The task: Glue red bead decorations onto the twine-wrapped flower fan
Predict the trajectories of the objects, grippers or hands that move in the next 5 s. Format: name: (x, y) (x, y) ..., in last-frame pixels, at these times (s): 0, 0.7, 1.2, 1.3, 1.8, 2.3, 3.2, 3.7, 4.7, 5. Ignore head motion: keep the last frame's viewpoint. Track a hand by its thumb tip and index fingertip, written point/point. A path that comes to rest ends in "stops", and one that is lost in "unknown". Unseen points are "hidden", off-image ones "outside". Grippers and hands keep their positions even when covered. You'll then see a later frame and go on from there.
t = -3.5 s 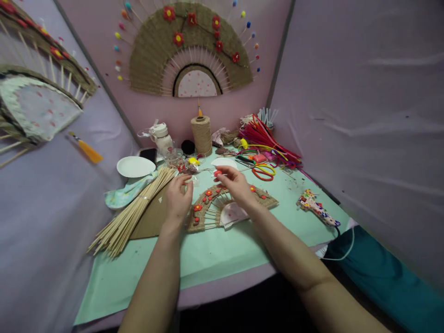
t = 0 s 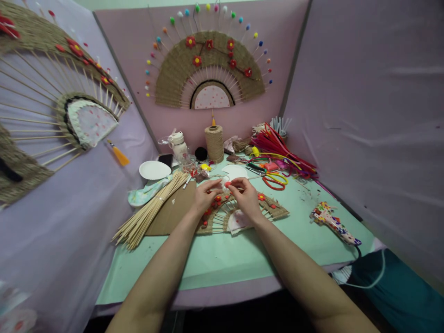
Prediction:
small bag of red beads: (228, 185) (224, 185) (220, 186) (220, 186) (219, 187) stops
left hand: (220, 190)/(221, 180) (223, 189)/(221, 178) (224, 190)/(223, 180) (225, 190)/(223, 181) (226, 191)/(223, 182) (220, 182)/(218, 185) (222, 186)/(220, 185) (222, 187)/(220, 189) (221, 184)/(222, 186) (220, 184)/(220, 185)
right hand: (229, 184)/(231, 184) (226, 189)/(224, 181) (224, 191)/(221, 187) (224, 190)/(221, 187) (223, 191)/(221, 186) (225, 190)/(224, 189) (224, 190)/(225, 191) (226, 189)/(226, 192) (227, 187)/(226, 186) (229, 186)/(228, 183)

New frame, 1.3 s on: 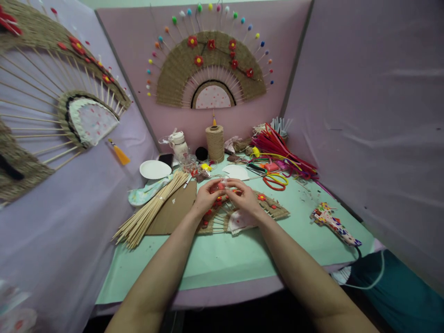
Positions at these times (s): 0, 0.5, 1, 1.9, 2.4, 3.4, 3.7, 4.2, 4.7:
left hand: (225, 190)/(224, 181) (227, 191)/(223, 182) (221, 182)/(219, 185) (223, 186)/(221, 185) (223, 187)/(221, 189) (222, 184)/(223, 186) (221, 184)/(220, 185) (222, 184)/(220, 183) (226, 187)/(223, 189)

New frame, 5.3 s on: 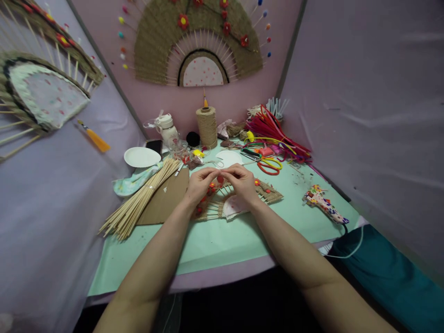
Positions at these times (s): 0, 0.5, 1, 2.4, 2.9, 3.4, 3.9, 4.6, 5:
small twine fan with red flowers: (231, 197) (231, 197) (231, 197) (231, 197) (231, 197) (231, 197) (231, 197) (231, 197) (228, 177)
small bag of red beads: (220, 179) (219, 179) (215, 178) hidden (203, 145) (198, 145) (198, 145) hidden hidden
left hand: (220, 172)/(220, 175) (215, 170)/(218, 173) (210, 168)/(212, 171) (175, 160)/(181, 162) (177, 160)/(182, 162) (206, 177)/(204, 174) (207, 176)/(205, 175) (209, 180)/(210, 175) (192, 169)/(196, 157)

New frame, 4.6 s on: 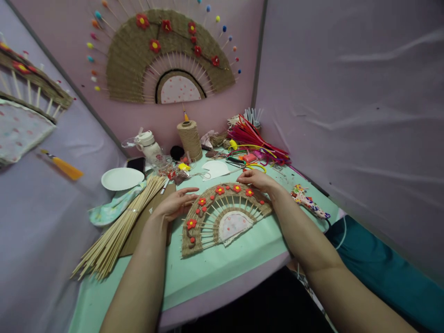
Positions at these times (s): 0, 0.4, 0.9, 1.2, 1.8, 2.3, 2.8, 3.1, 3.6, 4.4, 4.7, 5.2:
small twine fan with red flowers: (226, 208) (216, 190) (215, 190) (215, 191) (220, 197) (222, 204) (223, 209) stops
small clear plastic bag: hidden hidden hidden hidden hidden hidden hidden hidden (159, 160) (156, 162) (140, 160) (124, 186)
left hand: (197, 195)/(198, 190) (177, 187)/(181, 174) (187, 192)/(189, 186) (186, 192)/(190, 186) (193, 187)/(196, 189) (199, 193)/(198, 192) (198, 193)/(197, 190) (193, 192)/(196, 188) (187, 193)/(191, 189) stops
right hand: (236, 181)/(239, 182) (239, 165)/(238, 167) (244, 169)/(240, 171) (244, 170)/(240, 172) (240, 170)/(240, 175) (239, 180)/(239, 183) (211, 164)/(210, 164) (166, 158)/(168, 157) (155, 156)/(160, 155) (151, 158)/(154, 155) (138, 151)/(144, 155) (153, 166)/(155, 163)

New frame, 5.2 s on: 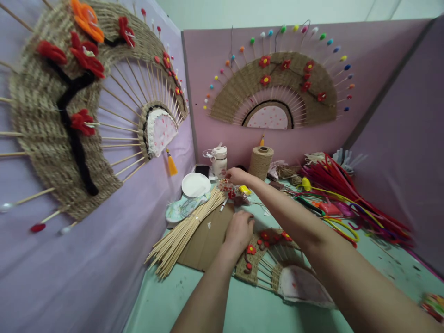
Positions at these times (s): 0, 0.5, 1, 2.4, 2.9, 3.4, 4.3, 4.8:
clear round bead container: (227, 180) (236, 171) (253, 208) (257, 210) stops
red and yellow scissors: (334, 225) (334, 225) (334, 225) (369, 220) (300, 214) (295, 211) (294, 211) (298, 215)
left hand: (251, 220)/(254, 217) (249, 217)/(252, 215) (241, 209)/(242, 207) (252, 201)/(255, 203) (257, 193)/(256, 193) (259, 189)/(257, 188) (256, 194)/(254, 192) (256, 195)/(255, 194)
right hand: (221, 178)/(222, 175) (243, 179)/(242, 181) (268, 216)/(261, 210) (374, 232)/(391, 235) (305, 223)/(307, 212) (296, 224)/(300, 208) (297, 219)/(303, 215) (302, 223)/(308, 218)

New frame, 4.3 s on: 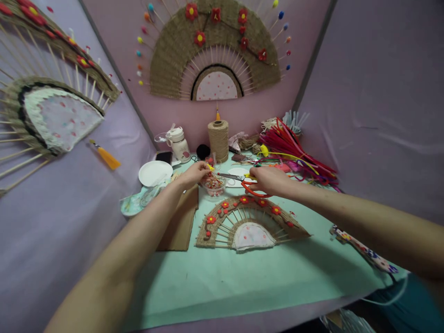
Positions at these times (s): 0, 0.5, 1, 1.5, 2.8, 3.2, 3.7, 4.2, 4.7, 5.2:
red and yellow scissors: (245, 179) (248, 182) (244, 179) (239, 179) (238, 180) (240, 184) (259, 174) (261, 176) (268, 179) (268, 177)
left hand: (212, 171)/(209, 170) (212, 172)/(210, 172) (213, 174)/(212, 174) (212, 175)/(213, 176) (219, 175)/(216, 176) (216, 176)/(214, 176) (214, 158)/(212, 160) (211, 169)/(215, 169) (216, 183)/(216, 184) (210, 172)/(213, 174)
right hand: (247, 186)/(254, 181) (251, 188)/(257, 183) (251, 188)/(250, 176) (244, 186)/(244, 177) (240, 186)/(245, 178) (246, 189)/(247, 181) (260, 180)/(270, 175) (265, 182)/(274, 178) (271, 183)/(278, 178) (269, 183)/(278, 178)

